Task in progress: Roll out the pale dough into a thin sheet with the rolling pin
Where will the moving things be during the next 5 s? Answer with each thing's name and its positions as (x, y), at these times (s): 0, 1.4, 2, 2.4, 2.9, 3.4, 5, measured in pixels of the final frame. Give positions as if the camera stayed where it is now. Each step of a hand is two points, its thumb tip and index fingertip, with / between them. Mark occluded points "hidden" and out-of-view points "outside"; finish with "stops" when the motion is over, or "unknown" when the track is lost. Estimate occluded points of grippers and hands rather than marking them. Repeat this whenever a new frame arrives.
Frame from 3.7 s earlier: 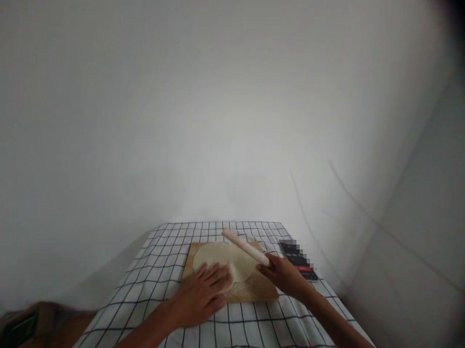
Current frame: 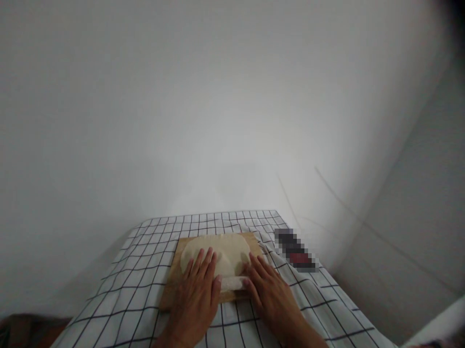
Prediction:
light wooden rolling pin: (231, 282) (218, 255) (221, 261) (223, 268) (220, 278) (214, 251) (220, 281)
left hand: (218, 279)/(219, 255) (203, 240)/(201, 234) (207, 252)/(206, 239) (209, 262)/(208, 244) (208, 283)/(208, 260) (202, 237)/(198, 230) (207, 293)/(210, 265)
right hand: (246, 282)/(241, 265) (227, 231)/(227, 227) (235, 245)/(235, 238) (238, 258)/(236, 250) (237, 278)/(239, 256) (221, 228)/(222, 225) (234, 295)/(235, 267)

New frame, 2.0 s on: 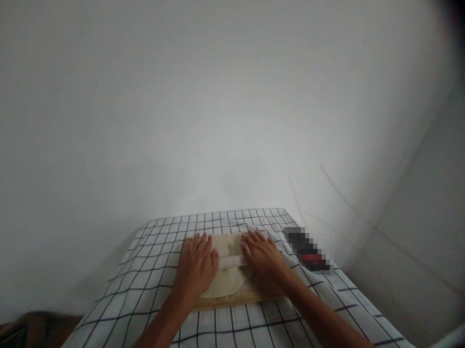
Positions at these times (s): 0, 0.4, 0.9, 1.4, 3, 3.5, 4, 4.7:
light wooden rolling pin: (230, 261) (231, 269) (229, 279) (222, 251) (229, 283) (229, 252) (224, 241) (229, 256)
left hand: (214, 252)/(213, 238) (217, 263)/(216, 244) (217, 285)/(216, 261) (209, 236)/(204, 229) (216, 295)/(218, 266) (218, 240)/(216, 232) (216, 216)/(212, 225) (219, 247)/(218, 236)
right hand: (244, 245)/(243, 238) (248, 258)/(245, 250) (247, 279)/(248, 256) (228, 227)/(229, 224) (244, 298)/(245, 268) (238, 232)/(241, 239) (236, 226)/(236, 225) (242, 248)/(240, 243)

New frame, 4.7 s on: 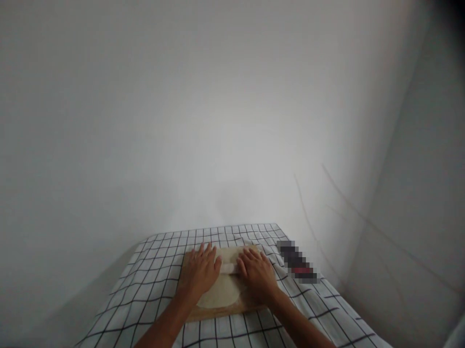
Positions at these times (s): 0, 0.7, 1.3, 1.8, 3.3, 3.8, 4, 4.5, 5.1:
light wooden rolling pin: (228, 268) (228, 270) (228, 266) (230, 277) (232, 279) (229, 283) (229, 276) (229, 276) (230, 294)
left hand: (219, 258)/(217, 249) (219, 265)/(218, 253) (215, 259)/(217, 247) (218, 270)/(221, 255) (222, 274)/(225, 259) (220, 284)/(225, 267) (218, 267)/(220, 253) (217, 268)/(219, 255) (218, 293)/(221, 270)
right hand: (240, 260)/(238, 256) (239, 257)/(238, 258) (241, 250)/(240, 246) (245, 273)/(242, 268) (246, 271)/(245, 263) (244, 275)/(245, 262) (243, 258)/(242, 249) (241, 261)/(239, 256) (245, 298)/(248, 278)

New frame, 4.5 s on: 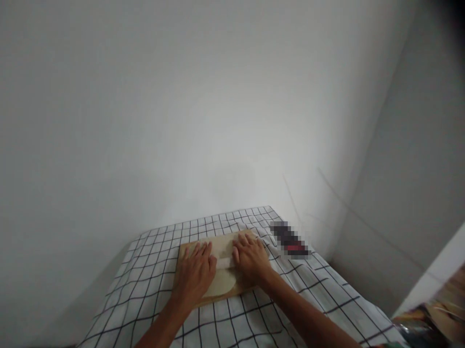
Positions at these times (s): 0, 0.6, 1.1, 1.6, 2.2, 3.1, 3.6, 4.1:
light wooden rolling pin: (224, 263) (226, 281) (225, 273) (222, 254) (225, 264) (223, 263) (217, 244) (216, 243)
left hand: (211, 258)/(213, 245) (213, 282)/(215, 260) (214, 273)/(214, 256) (212, 245)/(208, 236) (214, 260)/(216, 246) (214, 263)/(214, 250) (209, 222)/(205, 223) (208, 220)/(206, 225)
right hand: (235, 247)/(233, 243) (240, 282)/(242, 263) (238, 261)/(236, 255) (226, 234)/(227, 230) (235, 252)/(231, 244) (230, 247)/(230, 243) (222, 218)/(225, 223) unknown

